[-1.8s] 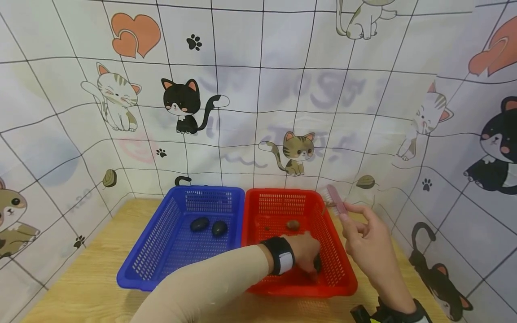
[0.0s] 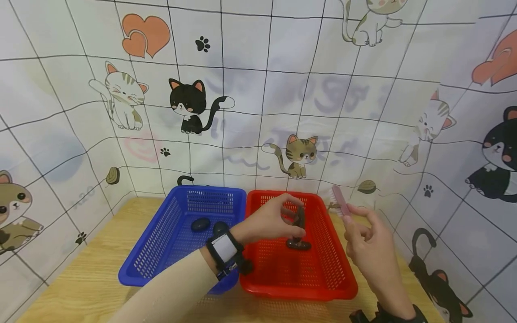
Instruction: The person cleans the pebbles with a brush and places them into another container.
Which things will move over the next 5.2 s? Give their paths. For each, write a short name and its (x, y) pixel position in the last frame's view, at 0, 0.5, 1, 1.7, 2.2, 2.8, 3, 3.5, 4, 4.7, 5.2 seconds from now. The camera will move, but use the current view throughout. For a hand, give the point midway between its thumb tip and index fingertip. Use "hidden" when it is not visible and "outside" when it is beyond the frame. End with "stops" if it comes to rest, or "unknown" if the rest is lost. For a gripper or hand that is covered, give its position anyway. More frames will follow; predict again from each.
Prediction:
pink scrub brush: (342, 203) (314, 212) (299, 218) (293, 221) (288, 219) (285, 220) (285, 218) (283, 221) (285, 219) (298, 215) (286, 217)
large dark oval pebble: (299, 221) (288, 217) (281, 219) (277, 218) (273, 216) (270, 216) (277, 226) (271, 218) (272, 215) (271, 216) (276, 220)
left hand: (307, 220) (289, 209) (282, 210) (279, 209) (274, 208) (272, 209) (278, 215) (274, 210) (275, 208) (272, 208) (279, 213)
right hand: (348, 212) (325, 222) (307, 229) (301, 230) (295, 228) (292, 229) (292, 227) (290, 229) (293, 228) (304, 222) (293, 227)

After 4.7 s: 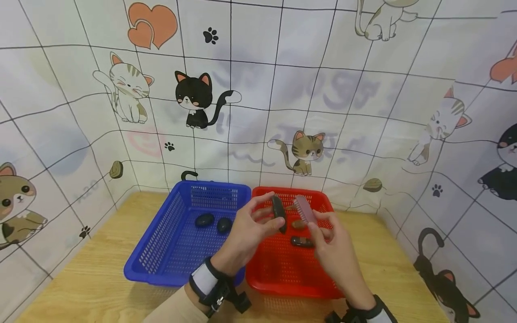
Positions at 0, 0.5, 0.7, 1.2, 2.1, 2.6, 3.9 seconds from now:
pink scrub brush: (306, 213) (294, 215) (294, 215) (296, 213) (295, 216) (300, 212) (306, 209)
large dark oval pebble: (279, 214) (284, 218) (287, 223) (287, 221) (277, 210) (288, 219) (288, 220)
left hand: (280, 206) (286, 210) (288, 214) (288, 213) (277, 203) (287, 211) (289, 211)
right hand: (312, 220) (301, 225) (300, 225) (302, 223) (300, 225) (306, 223) (314, 218)

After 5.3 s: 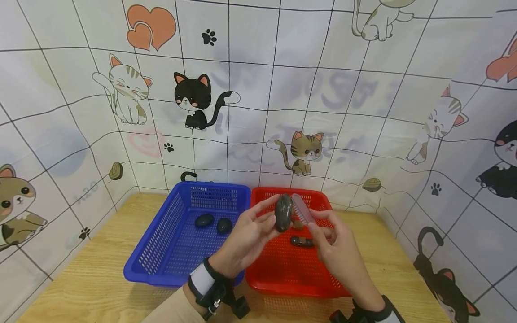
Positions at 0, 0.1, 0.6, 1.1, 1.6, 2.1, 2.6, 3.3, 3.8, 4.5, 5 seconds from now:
pink scrub brush: (303, 212) (302, 212) (301, 212) (301, 212) (295, 213) (290, 215) (291, 215) (294, 213) (293, 214) stops
large dark oval pebble: (284, 213) (284, 215) (287, 218) (291, 224) (279, 212) (279, 213) (282, 218) (283, 216) (284, 218) (285, 220) (276, 212)
left hand: (280, 205) (281, 207) (290, 213) (293, 216) (280, 207) (283, 208) (283, 211) (284, 211) (285, 211) (286, 213) (279, 207)
right hand: (311, 220) (310, 220) (310, 220) (309, 221) (303, 222) (297, 224) (299, 224) (301, 222) (301, 222) (301, 223) (299, 226)

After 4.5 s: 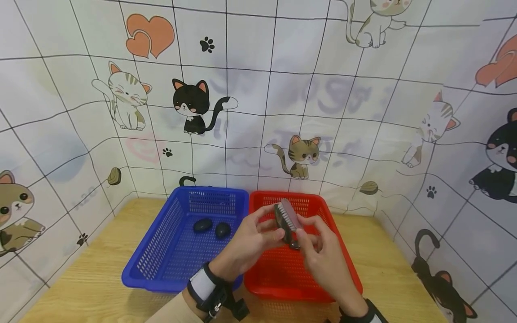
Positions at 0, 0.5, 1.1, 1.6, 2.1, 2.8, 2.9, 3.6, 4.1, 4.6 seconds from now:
large dark oval pebble: (283, 223) (274, 216) (276, 219) (283, 226) (273, 215) (273, 214) (279, 220) (283, 225) (271, 211) (276, 216)

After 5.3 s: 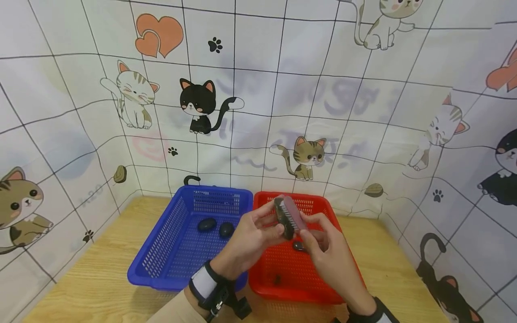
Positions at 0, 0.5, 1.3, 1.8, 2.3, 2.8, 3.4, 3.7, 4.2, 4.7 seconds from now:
pink scrub brush: (294, 215) (291, 209) (293, 205) (289, 219) (298, 209) (316, 209) stops
large dark oval pebble: (284, 219) (288, 224) (288, 221) (279, 210) (291, 224) (286, 215) (287, 217) (287, 220) (289, 223) (256, 206)
left hand: (285, 212) (288, 215) (288, 213) (287, 211) (292, 217) (288, 209) (290, 212) (295, 218) (296, 222) (264, 205)
right hand: (302, 227) (300, 222) (301, 218) (298, 232) (305, 221) (324, 218) (328, 217) stops

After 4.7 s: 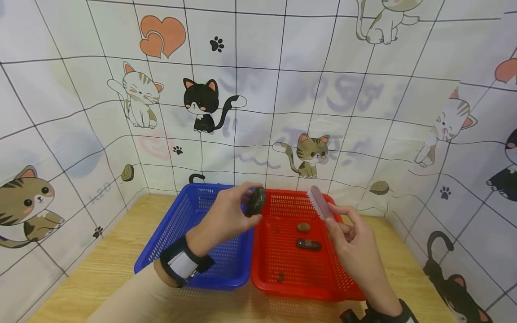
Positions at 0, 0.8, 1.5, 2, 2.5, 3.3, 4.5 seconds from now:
pink scrub brush: (321, 205) (323, 204) (324, 204) (326, 204) (330, 203) (341, 198) (345, 197)
large dark oval pebble: (255, 203) (221, 229) (211, 240) (215, 240) stops
left hand: (265, 203) (222, 235) (218, 235) (250, 210) (302, 223) (323, 249) (319, 248)
right hand: (330, 213) (333, 212) (333, 213) (334, 212) (338, 210) (350, 207) (355, 206)

